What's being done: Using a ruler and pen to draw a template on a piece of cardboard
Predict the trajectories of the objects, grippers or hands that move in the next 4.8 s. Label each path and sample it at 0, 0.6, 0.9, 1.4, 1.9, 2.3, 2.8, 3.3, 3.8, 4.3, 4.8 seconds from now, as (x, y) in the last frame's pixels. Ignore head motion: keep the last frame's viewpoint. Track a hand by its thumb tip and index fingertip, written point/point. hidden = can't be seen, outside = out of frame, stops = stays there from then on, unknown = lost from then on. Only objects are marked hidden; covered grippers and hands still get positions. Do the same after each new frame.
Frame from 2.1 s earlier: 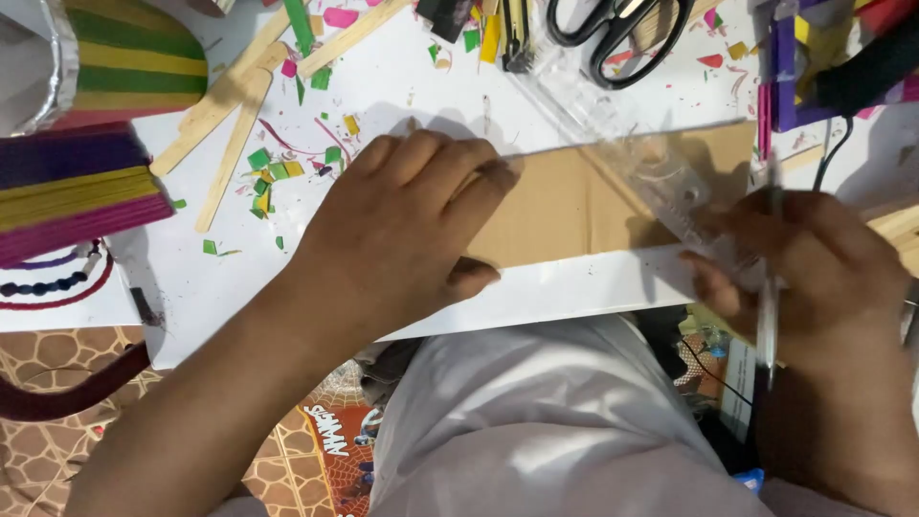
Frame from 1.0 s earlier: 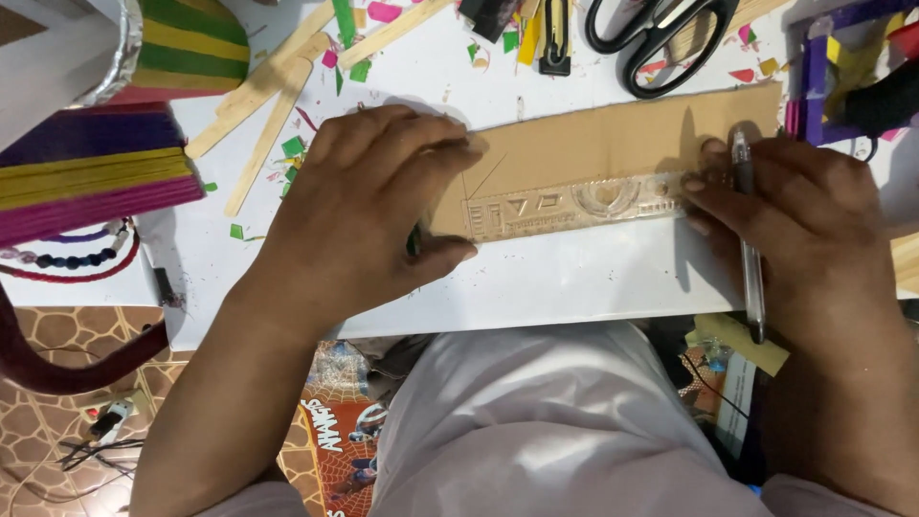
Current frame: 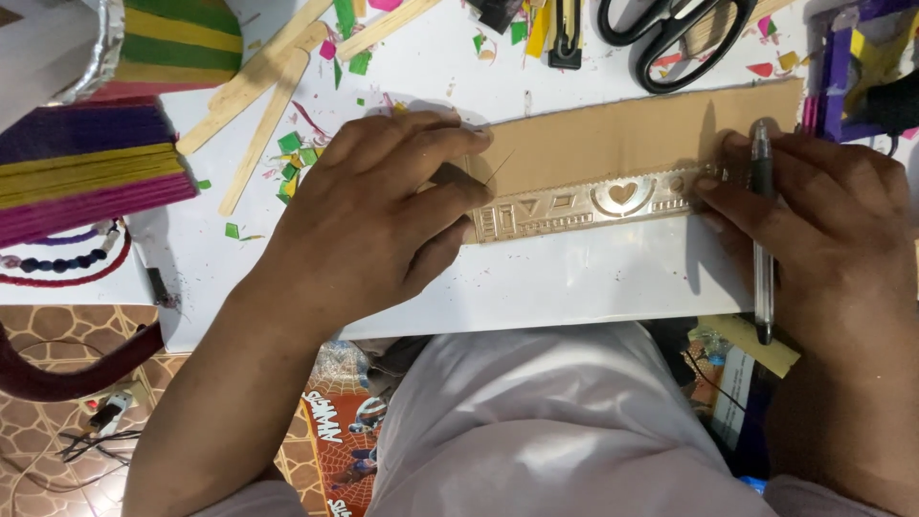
clear plastic stencil ruler: (610, 200) (602, 200) (601, 200) (661, 179) (614, 298) (558, 248) (534, 244) stops
clear ballpoint pen with black grip: (762, 234) (716, 237) (715, 237) (788, 262) (718, 261) (670, 260) (636, 255) (637, 257) stops
left hand: (464, 217)/(471, 199) (472, 204)/(473, 195) (460, 208)/(467, 186) (461, 213)/(454, 193) (553, 336)/(528, 324) (455, 306)/(422, 265) (432, 272)/(409, 232) (434, 268)/(412, 226) (434, 257)/(412, 244) (436, 261)/(415, 227) (436, 269)/(414, 226)
right hand: (706, 199)/(702, 184) (662, 209)/(661, 195) (657, 208)/(658, 191) (688, 254)/(734, 213) (608, 368)/(620, 341) (612, 261)/(608, 234) (579, 253)/(574, 228) (579, 253)/(575, 224) (579, 249)/(575, 227) (574, 253)/(571, 234) (576, 255)/(571, 235)

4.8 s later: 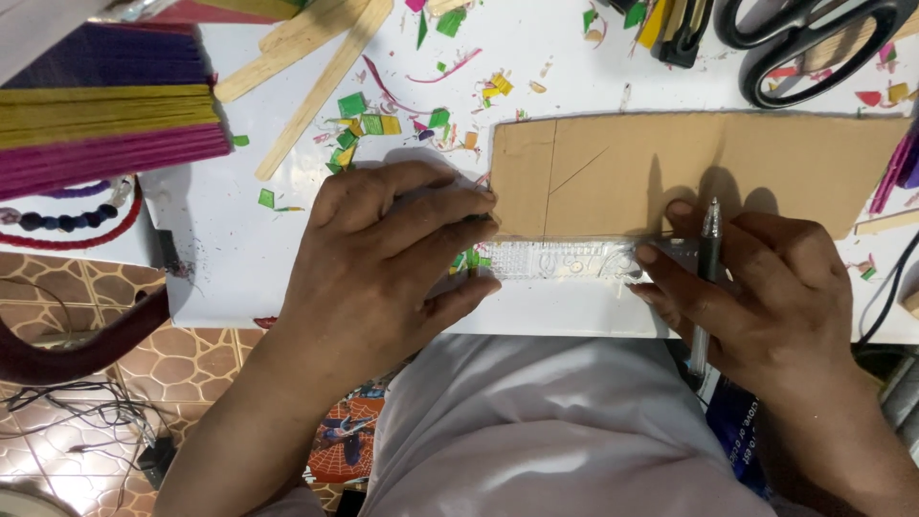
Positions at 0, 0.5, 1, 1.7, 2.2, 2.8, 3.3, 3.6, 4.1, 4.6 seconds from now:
clear plastic stencil ruler: (615, 258) (614, 259) (629, 223) (638, 158) (632, 150) (634, 150) (688, 213) (688, 241) (670, 245) (677, 250)
clear ballpoint pen with black grip: (707, 289) (703, 289) (753, 257) (750, 197) (748, 187) (745, 185) (810, 254) (790, 285) (770, 288) (765, 288)
left hand: (503, 273)/(490, 225) (502, 272)/(490, 228) (507, 278)/(477, 202) (508, 197)/(495, 164) (508, 200)/(492, 166) (509, 201)/(494, 167) (528, 241)/(522, 198) (535, 212)/(539, 205) (542, 222)/(540, 223) (545, 219)/(534, 235)
right hand: (638, 270)/(642, 250) (634, 272)/(640, 246) (667, 260)/(678, 215) (672, 184)/(676, 151) (673, 179)/(672, 139) (678, 174)/(677, 132) (730, 244)/(738, 201) (720, 263)/(724, 237) (704, 268)/(704, 241) (701, 269)/(702, 240)

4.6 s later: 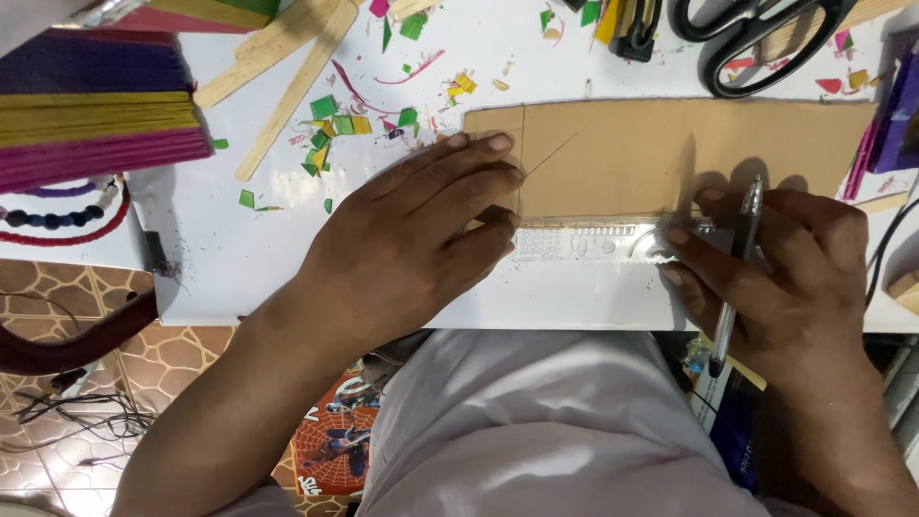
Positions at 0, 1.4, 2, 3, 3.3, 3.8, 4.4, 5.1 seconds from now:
clear ballpoint pen with black grip: (737, 276) (726, 274) (726, 272) (725, 272) (726, 273) (732, 275) (860, 227) (845, 251)
left hand: (507, 210)/(498, 225) (562, 186)/(523, 227) (559, 206)/(508, 229) (545, 224)/(589, 217) (579, 231)/(583, 211) (618, 216)/(590, 247) (616, 209)/(619, 209) (599, 213)/(622, 213)
right hand: (676, 260)/(674, 231) (661, 260)/(668, 236) (660, 257)/(666, 234) (663, 251)/(668, 237) (669, 252)/(670, 239) (681, 259)/(674, 233) (707, 223)/(682, 206) (716, 219)/(695, 191)

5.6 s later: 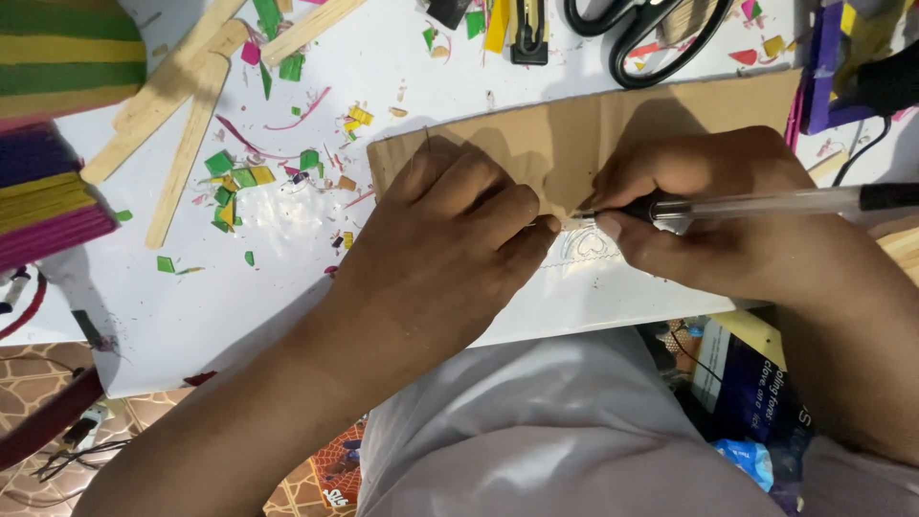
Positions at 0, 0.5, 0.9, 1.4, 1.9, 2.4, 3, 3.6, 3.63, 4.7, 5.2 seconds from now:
clear ballpoint pen with black grip: (754, 205) (749, 215) (747, 220) (747, 221) (753, 219) (669, 286) (672, 280) (670, 282) (670, 282) (672, 282) (714, 270)
left hand: (532, 221)/(544, 214) (532, 219)/(538, 218) (534, 218)/(537, 217) (532, 220)/(539, 215) (531, 218)/(535, 217) (427, 191)/(456, 155) (435, 218)/(428, 168) (439, 217)/(427, 174) (440, 217)/(426, 173) (469, 213)/(473, 237) (447, 233)/(475, 218)
right hand: (606, 222)/(603, 202) (601, 224)/(603, 205) (601, 219)/(600, 202) (602, 221)/(600, 206) (606, 219)/(602, 203) (592, 249)/(594, 227) (594, 242)/(600, 224) (596, 246)/(600, 230) (597, 248)/(599, 230) (607, 247)/(602, 235) (642, 243)/(647, 218)

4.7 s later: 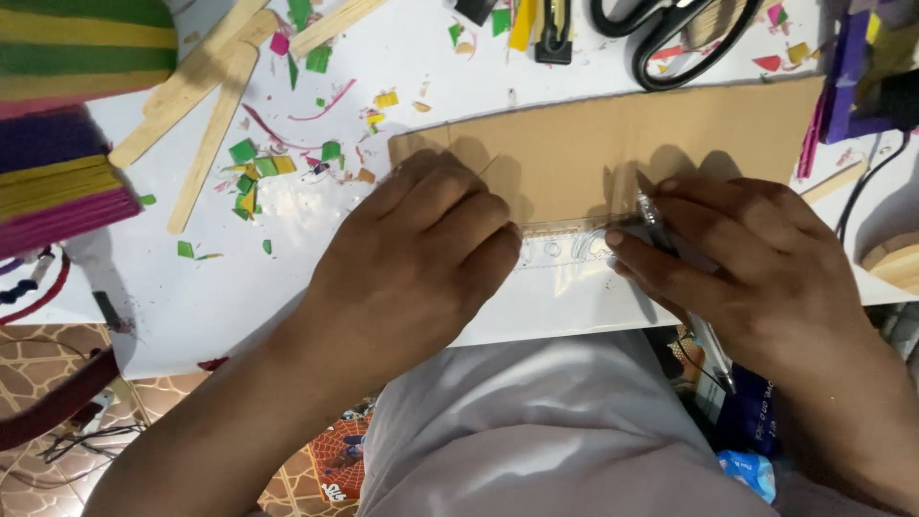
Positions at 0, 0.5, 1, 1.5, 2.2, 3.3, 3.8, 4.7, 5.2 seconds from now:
clear plastic stencil ruler: (586, 243) (593, 242) (589, 239) (587, 239) (605, 239) (602, 243) (600, 243) (596, 243) (587, 244)
clear ballpoint pen with black grip: (685, 287) (727, 276) (731, 274) (733, 275) (737, 277) (793, 227) (789, 237) (777, 225) (767, 219)
left hand: (486, 210)/(488, 235) (463, 230)/(491, 216) (465, 227)/(446, 225) (447, 204)/(456, 230) (512, 232)/(507, 263) (559, 236)/(555, 220) (535, 291)/(545, 233) (536, 281)/(569, 230) (545, 354)/(521, 271)
right hand: (620, 250)/(616, 238) (655, 247)/(661, 223) (648, 244)/(658, 219) (655, 247)/(662, 215) (663, 243)/(671, 223) (632, 235)/(628, 212) (636, 238)/(636, 211) (628, 229)/(632, 210) (631, 230)/(639, 210)

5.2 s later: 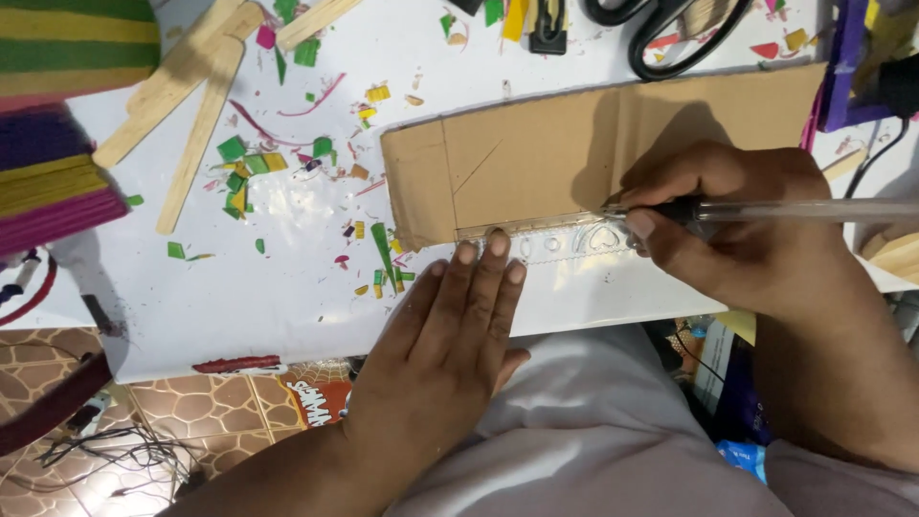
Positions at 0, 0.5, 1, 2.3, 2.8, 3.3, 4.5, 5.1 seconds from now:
clear ballpoint pen with black grip: (768, 210) (763, 218) (760, 219) (764, 219) (777, 216) (783, 221) (762, 223) (758, 225)
left hand: (545, 350)/(520, 266) (519, 346)/(519, 268) (516, 337)/(520, 267) (531, 316)/(537, 253) (567, 330)/(537, 239) (516, 301)/(543, 238) (534, 342)/(507, 260) (537, 339)/(509, 263)
right hand: (630, 223)/(638, 203) (636, 227)/(641, 205) (635, 225)/(647, 205) (629, 227)/(627, 202) (630, 220)/(636, 201) (632, 223)/(633, 204) (634, 225)/(645, 204) (635, 228)/(669, 221)

